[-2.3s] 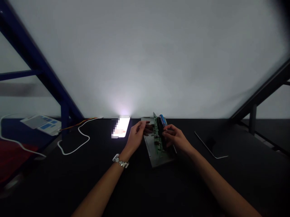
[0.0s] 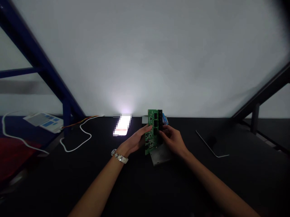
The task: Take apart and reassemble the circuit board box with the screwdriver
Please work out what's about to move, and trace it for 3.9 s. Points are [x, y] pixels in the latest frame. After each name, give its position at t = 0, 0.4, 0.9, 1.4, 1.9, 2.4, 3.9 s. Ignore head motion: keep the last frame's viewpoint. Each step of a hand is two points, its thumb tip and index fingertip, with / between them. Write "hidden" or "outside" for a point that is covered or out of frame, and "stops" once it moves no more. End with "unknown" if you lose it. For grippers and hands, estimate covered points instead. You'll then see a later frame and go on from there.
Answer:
green circuit board: [154, 130] [163, 130] [153, 139] [156, 131] [153, 133] [164, 140] [156, 136]
left hand: [153, 127]/[158, 127] [158, 142]/[158, 123] [159, 139]/[153, 117] [149, 133]/[146, 111] [153, 130]/[142, 108] [162, 135]/[157, 119] [146, 121]/[158, 124]
right hand: [160, 132]/[159, 129] [165, 129]/[164, 124] [155, 137]/[153, 131] [165, 132]/[165, 133] [165, 134]/[161, 128] [161, 139]/[161, 132] [162, 132]/[160, 136]

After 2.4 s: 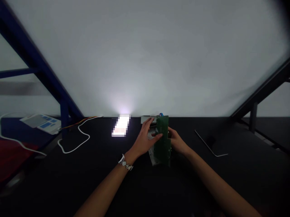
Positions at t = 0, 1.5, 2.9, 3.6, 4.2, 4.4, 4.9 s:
green circuit board: [163, 140] [154, 136] [151, 137] [160, 128] [153, 137] [156, 136] [155, 128]
left hand: [161, 135]/[156, 118] [144, 121]/[156, 124] [145, 121]/[155, 122] [156, 137]/[159, 128] [156, 140]/[151, 118] [153, 138]/[145, 114] [146, 129]/[144, 109]
right hand: [160, 138]/[160, 131] [160, 131]/[159, 135] [157, 136]/[157, 135] [162, 131]/[161, 129] [155, 135]/[154, 130] [160, 132]/[153, 131] [163, 133]/[163, 136]

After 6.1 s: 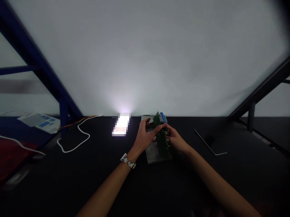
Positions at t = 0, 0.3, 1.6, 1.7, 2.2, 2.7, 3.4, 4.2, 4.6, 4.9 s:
green circuit board: [161, 135] [157, 137] [154, 135] [156, 135] [154, 134] [154, 134] [156, 132] [151, 136] [158, 135] [158, 132]
left hand: [159, 127]/[152, 119] [149, 121]/[150, 125] [143, 118]/[155, 122] [145, 119]/[153, 122] [152, 126]/[156, 124] [153, 126]/[153, 117] [156, 144]/[153, 119] unknown
right hand: [160, 135]/[160, 130] [165, 131]/[169, 127] [159, 132]/[158, 132] [161, 131]/[160, 132] [158, 138]/[155, 130] [156, 136]/[154, 135] [159, 139]/[156, 136] [156, 137]/[155, 132] [155, 140]/[155, 130] [161, 131]/[158, 126]

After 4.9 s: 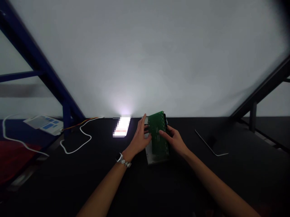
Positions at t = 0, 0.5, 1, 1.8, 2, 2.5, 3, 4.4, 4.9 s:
green circuit board: [158, 133] [157, 130] [159, 130] [152, 138] [159, 137] [157, 138] [157, 136] [150, 139] [149, 138]
left hand: [154, 134]/[147, 115] [149, 131]/[149, 121] [143, 132]/[147, 118] [145, 125]/[146, 119] [149, 130]/[153, 122] [147, 124]/[149, 124] [153, 127]/[155, 129] [147, 125]/[155, 129] [146, 123]/[155, 126]
right hand: [160, 132]/[157, 127] [164, 131]/[162, 133] [164, 136]/[160, 130] [160, 139]/[161, 136] [159, 141]/[162, 137] [162, 138]/[165, 135] [162, 134]/[161, 131] [157, 139]/[154, 135] [156, 136]/[157, 134]

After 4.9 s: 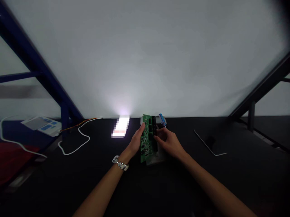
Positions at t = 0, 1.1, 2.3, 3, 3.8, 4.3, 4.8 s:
green circuit board: [148, 139] [153, 137] [158, 137] [156, 137] [146, 137] [154, 137] [163, 137]
left hand: [145, 124]/[153, 127] [152, 139]/[147, 116] [154, 134]/[149, 116] [143, 121]/[147, 126] [144, 123]/[153, 128] [141, 120]/[146, 122] [145, 122]/[149, 122]
right hand: [155, 137]/[156, 134] [156, 136]/[155, 125] [159, 136]/[161, 135] [163, 132]/[168, 131] [158, 135]/[157, 133] [159, 134]/[159, 132] [158, 140]/[154, 137]

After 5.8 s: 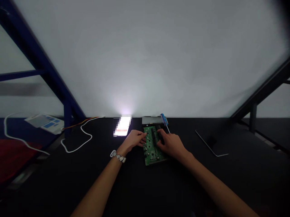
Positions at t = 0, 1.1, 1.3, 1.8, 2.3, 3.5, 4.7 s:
green circuit board: [155, 145] [157, 146] [157, 147] [157, 146] [158, 146] [159, 145] [161, 146]
blue-handled screwdriver: [167, 126] [167, 126] [167, 126] [167, 126] [167, 126] [173, 121] [160, 113]
left hand: [149, 134]/[147, 139] [145, 129]/[148, 127] [144, 129]/[149, 128] [146, 127]/[149, 129] [148, 127]/[150, 129] [159, 137]/[162, 137] [175, 158]/[178, 151]
right hand: [160, 141]/[158, 133] [155, 142]/[159, 144] [156, 142]/[159, 144] [156, 142]/[159, 143] [160, 139]/[163, 139] [171, 125]/[173, 129] [153, 118]/[152, 120]

